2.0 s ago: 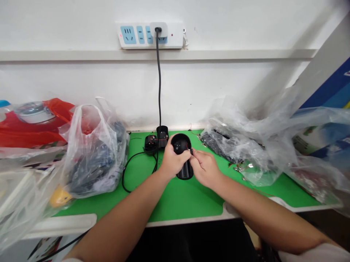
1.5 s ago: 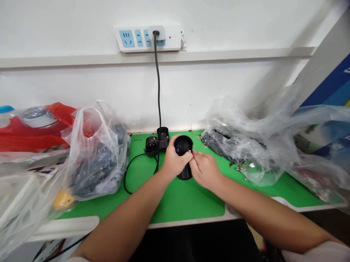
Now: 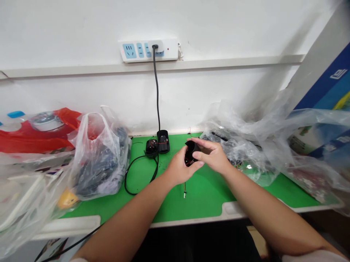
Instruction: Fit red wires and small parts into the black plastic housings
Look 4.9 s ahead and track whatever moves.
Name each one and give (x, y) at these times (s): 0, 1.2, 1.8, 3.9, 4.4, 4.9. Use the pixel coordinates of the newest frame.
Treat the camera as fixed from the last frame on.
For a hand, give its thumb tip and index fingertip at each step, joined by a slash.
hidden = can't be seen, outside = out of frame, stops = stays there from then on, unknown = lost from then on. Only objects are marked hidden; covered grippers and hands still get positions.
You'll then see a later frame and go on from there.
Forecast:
black plastic housing with red wire: (191, 153) (187, 149) (186, 158) hidden hidden hidden
black plastic housing with red wire: (163, 141) (163, 141) (163, 141) (156, 140) (170, 130) (180, 138)
left hand: (203, 163)/(198, 149) (188, 157)/(182, 139) (190, 157)/(190, 149) unknown
right hand: (195, 154)/(192, 139) (191, 154)/(192, 160) (191, 160)/(196, 169) (162, 144)/(165, 142) (176, 140)/(179, 137) (189, 149)/(187, 143)

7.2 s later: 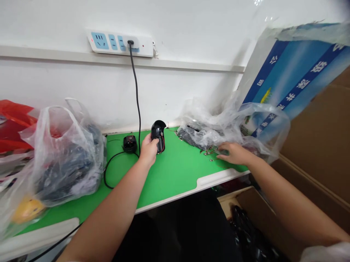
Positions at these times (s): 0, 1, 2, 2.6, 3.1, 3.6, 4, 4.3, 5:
black plastic housing with red wire: (159, 136) (164, 139) (158, 138) (164, 137) stops
left hand: (159, 140)/(158, 133) (164, 142)/(158, 131) (163, 137)/(164, 137) (169, 145)/(156, 130) (169, 146)/(161, 131) (168, 146)/(162, 130) (169, 146)/(162, 130) (169, 147)/(164, 131) (167, 145)/(162, 130)

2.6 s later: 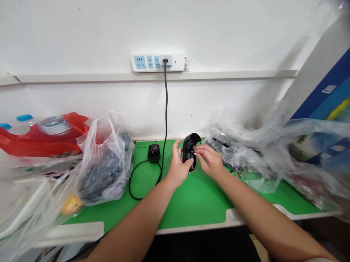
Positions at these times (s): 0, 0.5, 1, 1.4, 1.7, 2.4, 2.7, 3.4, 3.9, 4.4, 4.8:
black plastic housing with red wire: (190, 150) (190, 151) (191, 150) (191, 150) (192, 151) (191, 151) (195, 153) (198, 155) (195, 160) (193, 163) (188, 160)
left hand: (195, 160)/(182, 141) (194, 161)/(187, 142) (194, 160)/(187, 142) (194, 160)/(188, 142) (194, 162)/(190, 143) (192, 159)/(188, 143) (192, 156)/(189, 143) (195, 159)/(193, 144) (200, 167)/(192, 141) (198, 163)/(190, 144) (191, 158)/(191, 150)
right hand: (197, 156)/(193, 155) (196, 158)/(191, 157) (196, 159)/(190, 157) (197, 158)/(191, 156) (197, 161)/(191, 158) (196, 159)/(192, 154) (197, 156)/(201, 158) (198, 159)/(203, 163) (197, 162)/(203, 165) (205, 153)/(208, 157) (213, 145)/(216, 152)

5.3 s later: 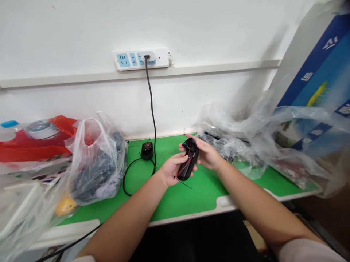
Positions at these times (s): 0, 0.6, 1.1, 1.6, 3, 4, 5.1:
black plastic housing with red wire: (188, 159) (190, 161) (189, 154) (188, 154) (177, 152) (179, 152) (170, 147)
left hand: (189, 157)/(194, 155) (192, 158)/(199, 160) (196, 163)/(191, 148) (190, 158)/(190, 150) (181, 152)/(179, 146) (183, 152)/(180, 146) (175, 147)/(172, 142)
right hand: (195, 142)/(187, 136) (190, 143)/(188, 148) (198, 143)/(191, 136) (196, 142)/(189, 138) (213, 138)/(213, 137) (208, 140)/(207, 138) (184, 161)/(188, 162)

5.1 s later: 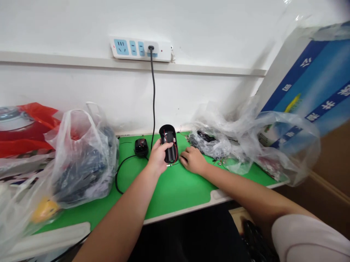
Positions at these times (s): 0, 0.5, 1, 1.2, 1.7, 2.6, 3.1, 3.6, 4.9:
black plastic housing with red wire: (169, 144) (171, 145) (171, 146) (173, 146) (176, 148) (177, 152) (178, 154) stops
left hand: (174, 144)/(171, 139) (175, 144)/(172, 140) (176, 145)/(173, 141) (178, 146)/(175, 141) (180, 148)/(177, 140) (182, 148)/(177, 142) (184, 148)/(178, 144) (185, 149)/(178, 144) (185, 153)/(178, 141)
right hand: (180, 159)/(183, 159) (210, 155)/(207, 156) (215, 156)/(213, 159) (199, 147)/(198, 143) (188, 149)/(185, 144) (190, 149)/(187, 144) (190, 149)/(187, 146) (189, 150)/(187, 149) (185, 158)/(180, 160)

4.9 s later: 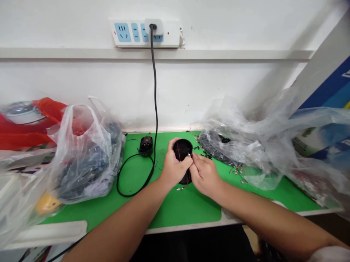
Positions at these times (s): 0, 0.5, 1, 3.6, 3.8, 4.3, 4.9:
black plastic housing with red wire: (183, 159) (187, 166) (191, 154) hidden hidden hidden hidden
black plastic housing with red wire: (146, 146) (146, 146) (146, 146) (201, 141) (194, 155) (184, 147) (184, 151)
left hand: (191, 156)/(183, 141) (196, 161)/(193, 153) (201, 164)/(199, 148) outside (174, 168)/(184, 169) (182, 143)/(182, 138) (181, 146)/(183, 141)
right hand: (190, 162)/(185, 164) (199, 148)/(193, 135) (197, 154)/(195, 139) (222, 139)/(215, 139) (215, 147)/(207, 149) (201, 144)/(194, 140) (190, 148)/(188, 145)

